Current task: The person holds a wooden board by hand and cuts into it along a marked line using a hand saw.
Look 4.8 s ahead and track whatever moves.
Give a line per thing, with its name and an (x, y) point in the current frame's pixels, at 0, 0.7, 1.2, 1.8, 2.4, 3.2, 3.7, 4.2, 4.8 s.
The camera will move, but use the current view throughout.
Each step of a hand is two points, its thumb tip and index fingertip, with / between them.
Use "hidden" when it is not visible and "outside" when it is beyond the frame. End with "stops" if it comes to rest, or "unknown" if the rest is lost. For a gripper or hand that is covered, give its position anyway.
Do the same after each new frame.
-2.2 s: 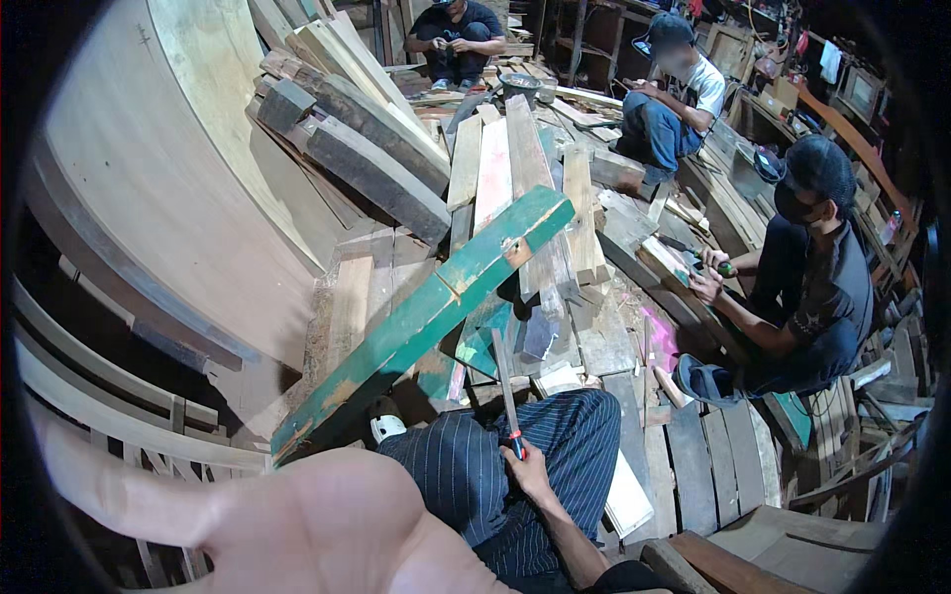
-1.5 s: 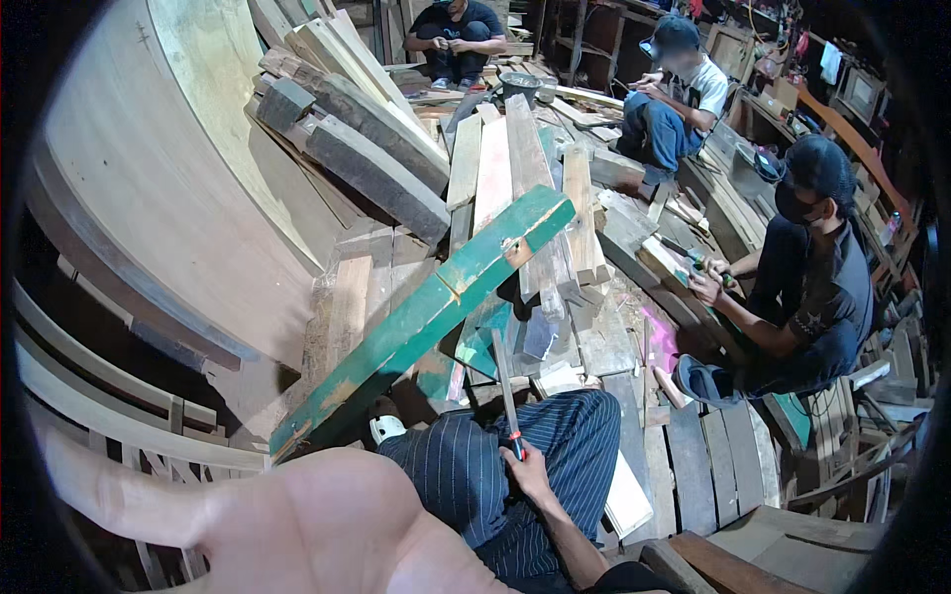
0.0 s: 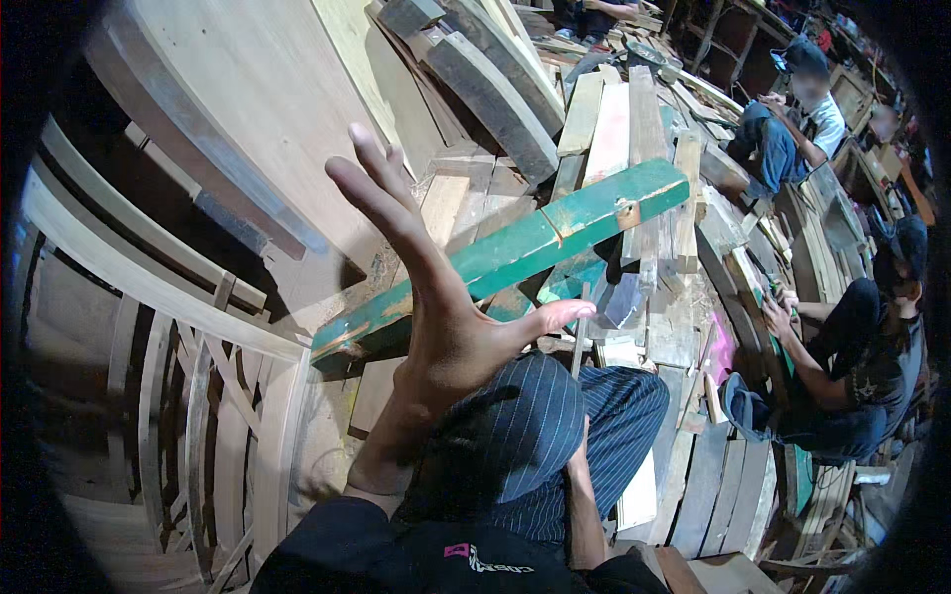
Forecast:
left hand: (580, 320)/(334, 175) (587, 342)/(343, 187) (584, 448)/(615, 386) (581, 445)/(606, 386) (579, 448)/(602, 402) (587, 454)/(613, 383) (587, 452)/(614, 380) (579, 445)/(607, 378) (589, 445)/(612, 375)

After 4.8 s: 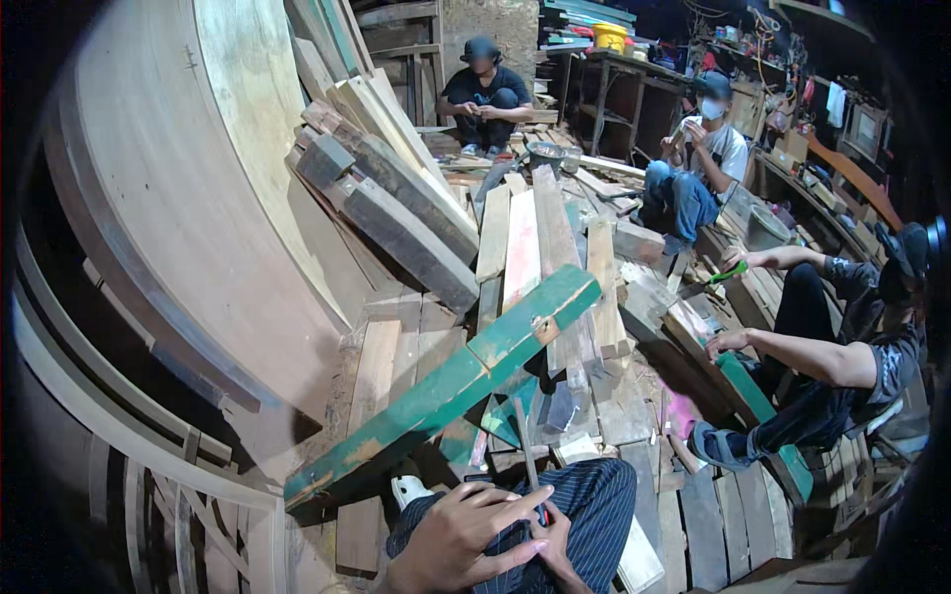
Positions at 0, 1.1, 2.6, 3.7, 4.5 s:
metal file with red and black handle: (529, 460) (537, 453) (528, 460) (532, 464) (514, 389)
left hand: (544, 545)/(548, 486) (469, 446)/(176, 410) (454, 415)/(407, 359) (451, 405)/(413, 357) (461, 407)/(418, 362)
right hand: (526, 512)/(535, 504) (532, 505)/(537, 502) (523, 508)/(531, 507) (530, 508)/(537, 504) (533, 436)/(537, 406)

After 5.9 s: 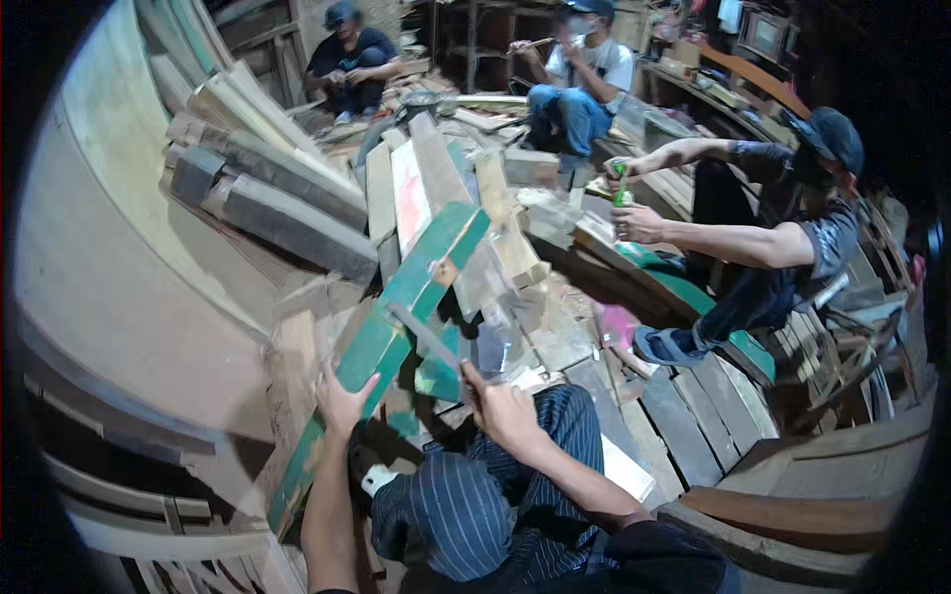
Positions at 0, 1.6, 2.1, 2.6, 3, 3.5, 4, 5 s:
metal file with red and black handle: (434, 345) (438, 297) (487, 398) (508, 291) (853, 57) (790, 130) (530, 252) (450, 343)
left hand: (376, 382)/(329, 358) (386, 375)/(338, 349) (385, 375)/(340, 353) (377, 370)/(342, 351) (385, 370)/(345, 350) (383, 373)/(346, 352) (375, 383)/(335, 358) (388, 371)/(348, 351)
right hand: (474, 394)/(467, 362) (449, 374)/(451, 379) (510, 443)/(519, 430) (515, 351)/(508, 349) (865, 67)/(821, 45) (780, 199)/(742, 191) (525, 318)/(521, 317) (476, 392)/(483, 368)

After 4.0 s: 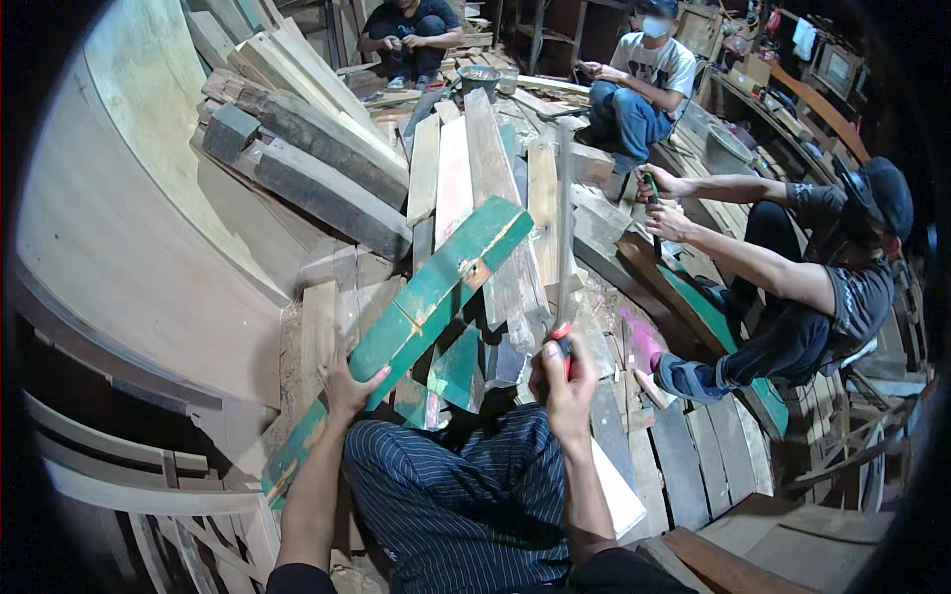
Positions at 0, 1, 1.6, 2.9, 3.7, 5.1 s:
metal file with red and black handle: (565, 275) (467, 350) (446, 323) (448, 345) (443, 333) (429, 303)
left hand: (386, 371)/(350, 340) (401, 362)/(364, 335) (404, 363)/(367, 333) (393, 369)/(354, 339) stops
right hand: (547, 345)/(544, 342) (484, 405)/(497, 381) (473, 361)/(476, 338) (470, 391)/(474, 359) (471, 380)/(473, 346) (438, 331)/(441, 308)

